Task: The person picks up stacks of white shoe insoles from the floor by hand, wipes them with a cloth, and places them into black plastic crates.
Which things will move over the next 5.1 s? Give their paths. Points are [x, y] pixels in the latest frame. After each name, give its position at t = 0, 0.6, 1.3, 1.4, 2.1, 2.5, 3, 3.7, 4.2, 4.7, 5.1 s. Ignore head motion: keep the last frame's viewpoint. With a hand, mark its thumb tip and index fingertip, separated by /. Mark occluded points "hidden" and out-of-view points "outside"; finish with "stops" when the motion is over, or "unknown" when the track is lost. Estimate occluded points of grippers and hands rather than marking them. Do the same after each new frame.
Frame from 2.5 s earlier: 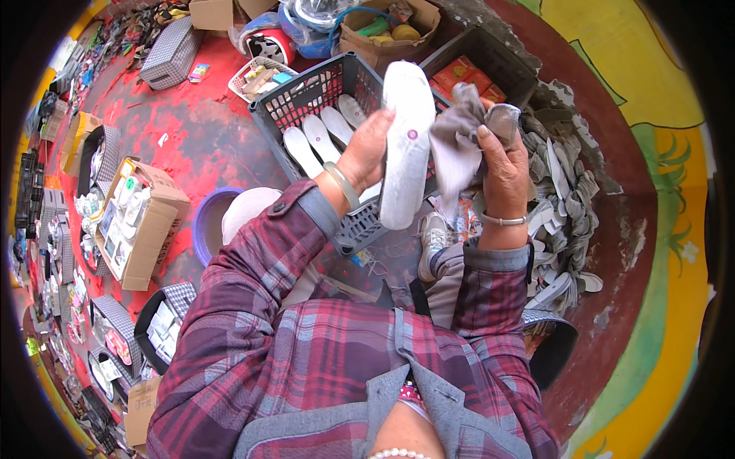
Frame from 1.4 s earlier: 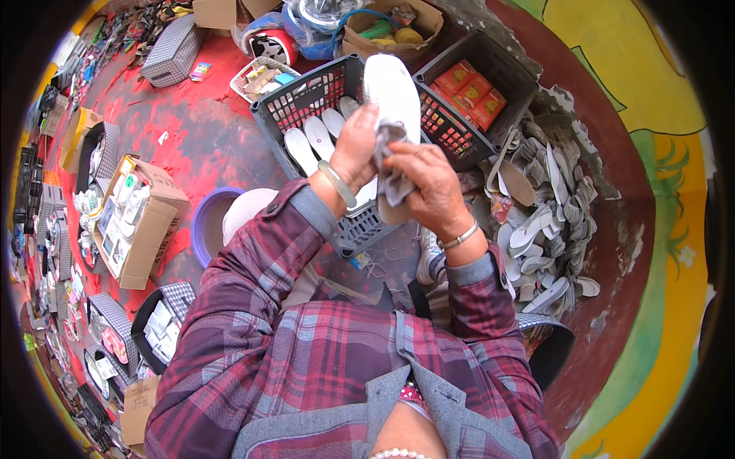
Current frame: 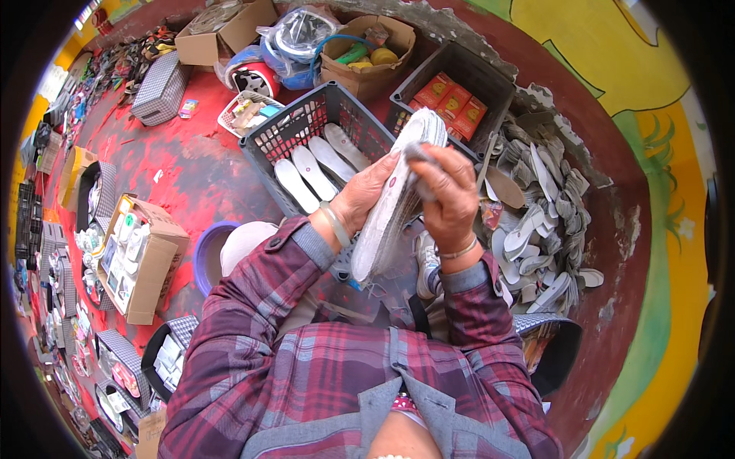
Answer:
stack of white insoles: [393, 193] [388, 184] [364, 155] [391, 169] [363, 153] [346, 147] [402, 170] [397, 197] [401, 250] stops
grey wiping cloth: [418, 166] [423, 144] [357, 240] [385, 234] [375, 185] [427, 216] [422, 213] [439, 223] [443, 228] [442, 221] [440, 220]
left hand: [393, 152]/[419, 159] [383, 146]/[407, 153] [349, 121]/[378, 134] [375, 136]/[405, 147] [345, 127]/[370, 130] [309, 119]/[329, 115] [373, 132]/[399, 130] [380, 159]/[413, 170] [395, 216]/[424, 229] [394, 219]/[422, 243] [395, 221]/[424, 239]
right hand: [431, 176]/[420, 160] [428, 170]/[415, 151] [386, 237]/[371, 239] [399, 215]/[385, 213] [392, 206]/[370, 190] [425, 193]/[414, 188] [414, 177]/[404, 167] [434, 197]/[429, 196] [440, 205]/[427, 172] [440, 179]/[422, 177] [433, 181]/[417, 177]

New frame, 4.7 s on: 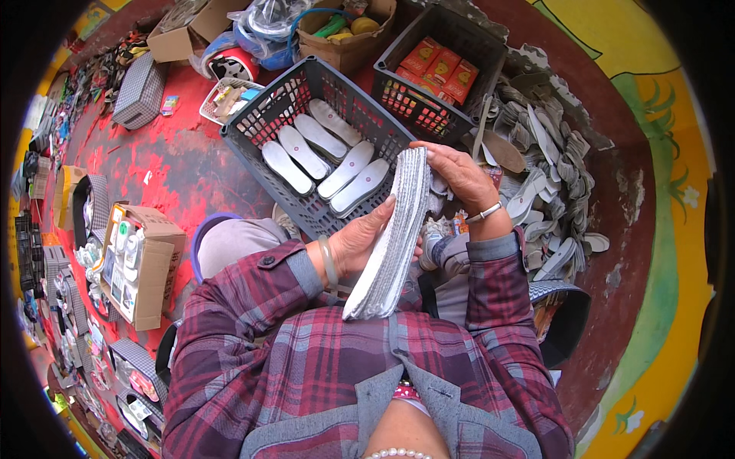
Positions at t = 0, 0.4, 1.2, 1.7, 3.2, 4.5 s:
stack of white insoles: [397, 232] [396, 232] [381, 200] [381, 188] [339, 134] [338, 133]
grey wiping cloth: [439, 193] [436, 192] [466, 135] [388, 134] [418, 192] [395, 194]
left hand: [386, 195]/[419, 218] [388, 197]/[420, 214] [367, 158]/[398, 173] [365, 139]/[394, 146] [300, 105]/[338, 113] [302, 108]/[342, 113]
right hand: [433, 148]/[414, 147] [425, 151]/[408, 147] [496, 116]/[480, 107] [403, 154]/[389, 135] [445, 177]/[433, 176] [377, 202]/[378, 194]

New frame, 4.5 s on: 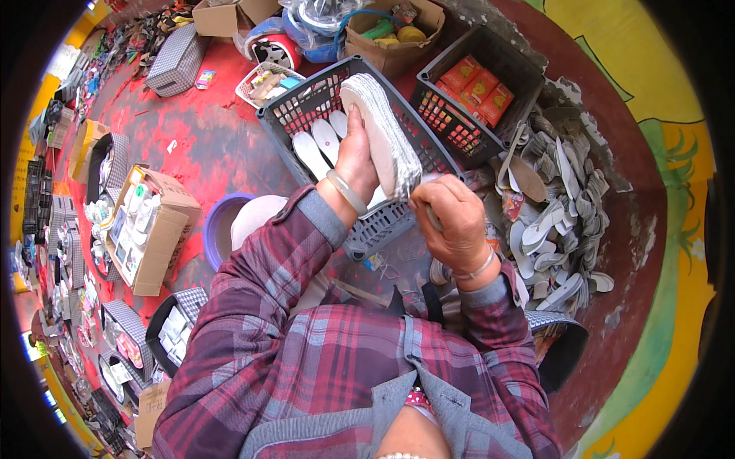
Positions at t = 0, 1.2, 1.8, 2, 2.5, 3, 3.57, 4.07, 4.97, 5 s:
stack of white insoles: [382, 133] [414, 153] [422, 153] [416, 149] [447, 176] [456, 171] [438, 196] [410, 174] [398, 133] [400, 131]
grey wiping cloth: [434, 201] [445, 233] [442, 235] [459, 216] [525, 154] [500, 157] [537, 144] [433, 121] [397, 168] [395, 171]
left hand: [352, 102]/[389, 115] [394, 117]/[421, 124] [416, 134]/[415, 128] [420, 137]/[419, 124] [444, 197]/[446, 162] [439, 194]/[441, 160] [435, 177]/[443, 175] [400, 131]/[425, 137] [384, 111]/[417, 111] [385, 111]/[417, 110]
right hand: [415, 205]/[419, 198] [422, 191]/[423, 163] [426, 172]/[424, 171] [478, 157]/[466, 157] [484, 159]/[489, 131] [501, 145]/[492, 139] [558, 145]/[549, 131] [436, 163]/[437, 140] [394, 227]/[375, 213] [392, 229]/[372, 215]

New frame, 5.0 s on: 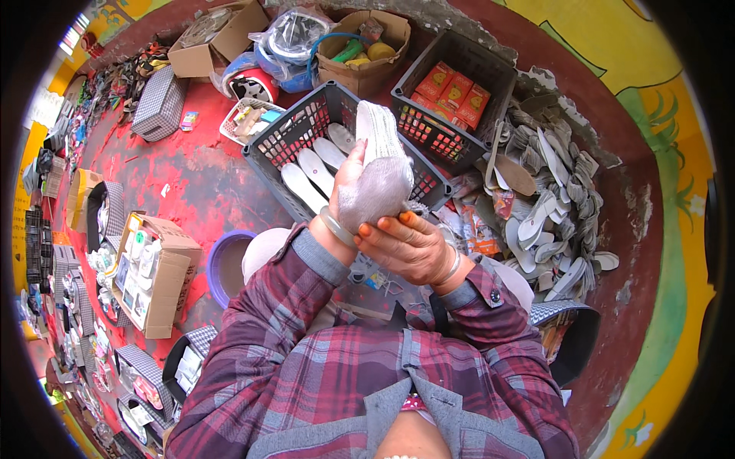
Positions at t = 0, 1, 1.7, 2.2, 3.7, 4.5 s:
stack of white insoles: [378, 154] [359, 128] [374, 124] [376, 185] [386, 203] [372, 170]
grey wiping cloth: [377, 194] [409, 232] [436, 223] [466, 223] [461, 226] [430, 217]
left hand: [361, 136]/[391, 131] [334, 112]/[344, 103] [358, 122]/[361, 108] [380, 186]/[368, 173] [383, 199]/[383, 189] [400, 174]/[416, 158]
right hand: [383, 250]/[361, 239] [398, 193]/[391, 176] [419, 185]/[416, 165] [460, 190]/[453, 177] [455, 204]/[451, 193] [411, 195]/[419, 185]

